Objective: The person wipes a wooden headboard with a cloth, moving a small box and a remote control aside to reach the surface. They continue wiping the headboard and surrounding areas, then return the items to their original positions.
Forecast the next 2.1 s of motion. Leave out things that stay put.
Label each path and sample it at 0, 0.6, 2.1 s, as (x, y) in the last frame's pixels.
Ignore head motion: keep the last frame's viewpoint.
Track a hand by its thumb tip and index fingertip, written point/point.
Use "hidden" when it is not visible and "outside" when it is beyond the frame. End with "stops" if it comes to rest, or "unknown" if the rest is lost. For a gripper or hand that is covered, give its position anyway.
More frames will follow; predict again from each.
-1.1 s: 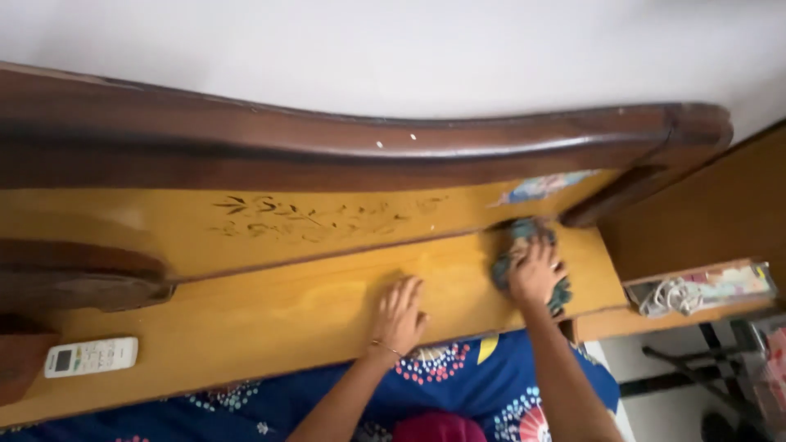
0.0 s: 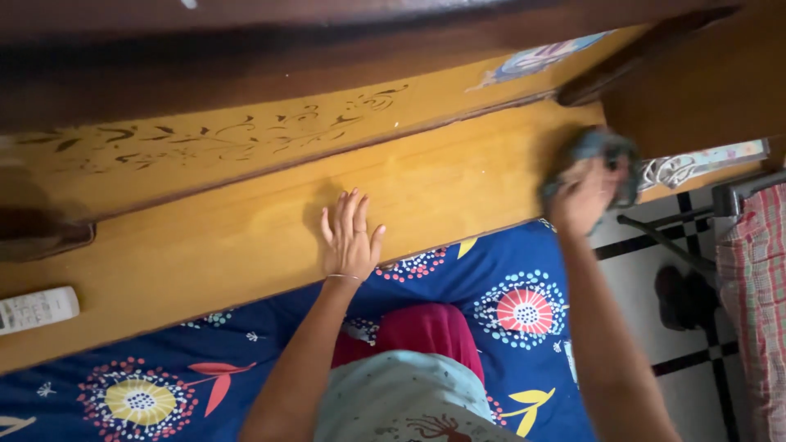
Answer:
dark teal patterned cloth: (592, 176) (447, 188) (579, 180)
left hand: (381, 227)/(363, 196) (379, 228)/(351, 195) (366, 234)/(342, 205)
right hand: (577, 170)/(595, 148) (429, 200)/(426, 187) (556, 173)/(585, 153)

